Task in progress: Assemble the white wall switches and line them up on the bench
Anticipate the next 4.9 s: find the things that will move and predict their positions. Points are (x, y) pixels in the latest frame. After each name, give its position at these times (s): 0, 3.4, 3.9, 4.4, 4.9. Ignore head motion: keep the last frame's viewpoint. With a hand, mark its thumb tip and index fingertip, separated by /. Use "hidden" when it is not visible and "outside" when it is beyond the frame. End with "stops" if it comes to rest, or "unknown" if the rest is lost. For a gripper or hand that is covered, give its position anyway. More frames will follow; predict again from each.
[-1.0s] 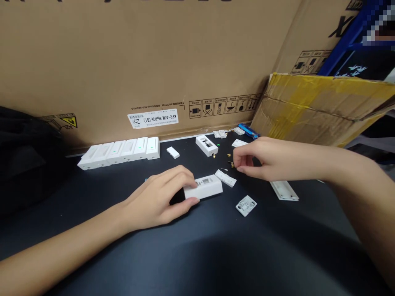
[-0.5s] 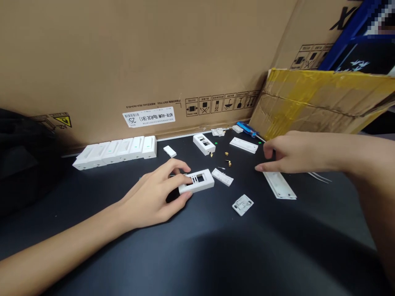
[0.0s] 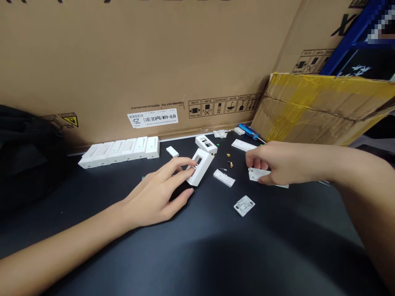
white switch housing with openings: (199, 166) (191, 166) stops
white back plate with four holes: (268, 178) (202, 221) stops
white flat back plate: (244, 146) (244, 146) (244, 146) (240, 149) (236, 152)
left hand: (189, 189)/(197, 174) (195, 285)/outside (177, 186)/(194, 179) (176, 182)/(186, 178) (176, 181)/(181, 174)
right hand: (266, 178)/(257, 173) (223, 154)/(211, 146) (240, 149)/(237, 151) unknown

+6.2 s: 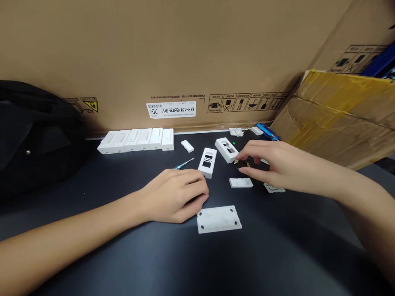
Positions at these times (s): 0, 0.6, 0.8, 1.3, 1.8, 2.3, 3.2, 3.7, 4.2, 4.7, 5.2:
small white switch terminal base: (236, 132) (236, 132) (236, 132) (242, 135) (237, 143) (208, 196) stops
small brass terminal: (248, 165) (248, 165) (248, 165) (248, 165) (248, 165) (247, 166) (247, 166) (246, 166) (230, 177) (220, 191) (217, 187)
left hand: (204, 194)/(204, 197) (198, 181)/(204, 172) (198, 180)/(203, 173) (199, 182)/(203, 180) (198, 182)/(200, 182) (197, 186)/(200, 188) (204, 194)/(207, 195) (205, 193)/(209, 195) (207, 196)/(209, 193) (207, 196)/(209, 193) (203, 191)/(210, 187)
right hand: (240, 167)/(237, 163) (236, 157)/(235, 153) (250, 142)/(246, 140) (242, 140)/(242, 138) (243, 149)/(248, 141) (221, 199)/(219, 188) (250, 168)/(244, 167) (248, 166)/(247, 170) (237, 175)/(238, 175) (226, 188)/(223, 193) (227, 185)/(226, 191)

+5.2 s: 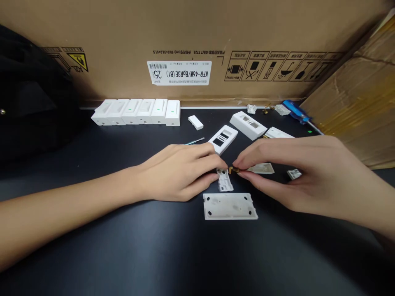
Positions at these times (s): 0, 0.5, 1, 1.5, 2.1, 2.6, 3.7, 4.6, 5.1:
small white switch terminal base: (224, 179) (231, 182) (233, 184) (233, 184) (233, 184) (232, 183) (227, 179) stops
small brass terminal: (231, 170) (232, 178) (235, 179) (236, 179) (232, 179) (233, 178) hidden hidden hidden
small brass terminal: (266, 138) (266, 138) (266, 138) (266, 138) (266, 138) (266, 138) (266, 138) (266, 136) (259, 149)
left hand: (213, 174)/(222, 170) (218, 184)/(221, 179) (221, 184)/(230, 181) (218, 184)/(230, 184) (221, 186)/(228, 183) (219, 186)/(228, 183) (216, 179)/(216, 174) (217, 183)/(216, 181) (218, 183)/(217, 181)
right hand: (248, 169)/(244, 176) (246, 177)/(236, 180) (247, 177)/(239, 183) (246, 178)/(244, 185) (249, 178)/(240, 184) (250, 179)/(240, 185) (268, 116)/(265, 119) (275, 137)/(264, 139) (269, 148)/(264, 154)

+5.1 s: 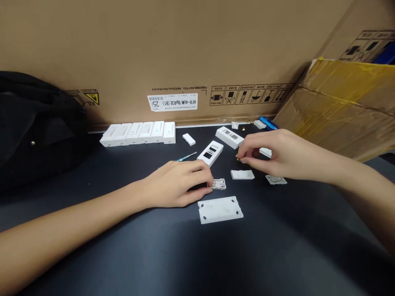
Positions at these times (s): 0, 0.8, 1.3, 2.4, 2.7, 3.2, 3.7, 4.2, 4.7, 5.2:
small white switch terminal base: (217, 184) (217, 186) (218, 186) (215, 184) (215, 184) (207, 182) (211, 182) stops
small white molded switch insert: (235, 125) (235, 125) (235, 125) (235, 125) (235, 125) (235, 125) (235, 125) (235, 125) (236, 124) (247, 129)
small brass terminal: (238, 159) (219, 181) (220, 182) hidden hidden hidden hidden hidden hidden hidden
left hand: (208, 190)/(207, 188) (207, 189)/(212, 186) (208, 189)/(216, 188) (212, 194)/(211, 185) (204, 182)/(215, 182) (204, 189)/(210, 180) (207, 188)/(211, 179) (206, 183)/(213, 174) (204, 175)/(210, 166) (203, 175)/(207, 168)
right hand: (244, 158)/(242, 163) (228, 179)/(226, 185) (228, 180)/(228, 187) (245, 157)/(241, 160) (254, 148)/(249, 150) (242, 154)/(241, 159) (242, 158)/(242, 161) (265, 137)/(256, 133) (234, 127)/(233, 126) (246, 132)/(250, 130)

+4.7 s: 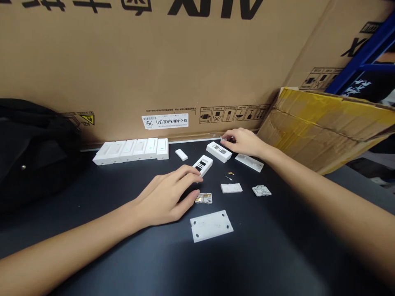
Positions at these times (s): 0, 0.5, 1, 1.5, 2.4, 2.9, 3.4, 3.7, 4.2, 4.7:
small white molded switch insert: (225, 139) (233, 145) (240, 168) (241, 170) (241, 170) (241, 170) (241, 173) (244, 175) (248, 178) (248, 178)
small white molded switch insert: (245, 138) (245, 138) (245, 138) (245, 140) (242, 163) (243, 164) (246, 158) (246, 158) (249, 158) (248, 155)
left hand: (196, 191)/(201, 182) (195, 191)/(199, 183) (194, 191)/(199, 184) (194, 191)/(199, 185) (196, 196)/(198, 196) (197, 199)/(200, 196) (199, 206)/(205, 200) stops
right hand: (223, 141)/(222, 140) (233, 148)/(236, 146) (241, 169)/(250, 168) (250, 146)/(244, 142) (242, 165)/(242, 166) (244, 170)/(241, 168) (241, 176)/(242, 172) (244, 179)/(246, 175) (251, 159)/(250, 154) (250, 158)/(251, 158)

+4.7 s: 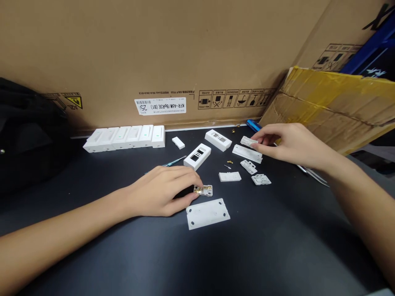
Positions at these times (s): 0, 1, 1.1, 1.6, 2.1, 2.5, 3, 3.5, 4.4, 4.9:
small white molded switch insert: (249, 142) (215, 162) stops
thin brass contact strip: (230, 162) (230, 162) (230, 162) (230, 162) (230, 162) (230, 162) (229, 162) (229, 158) (202, 185) (205, 185)
right hand: (251, 146)/(253, 146) (238, 161)/(234, 160) (238, 168)/(234, 165) (231, 182)/(232, 182) unknown

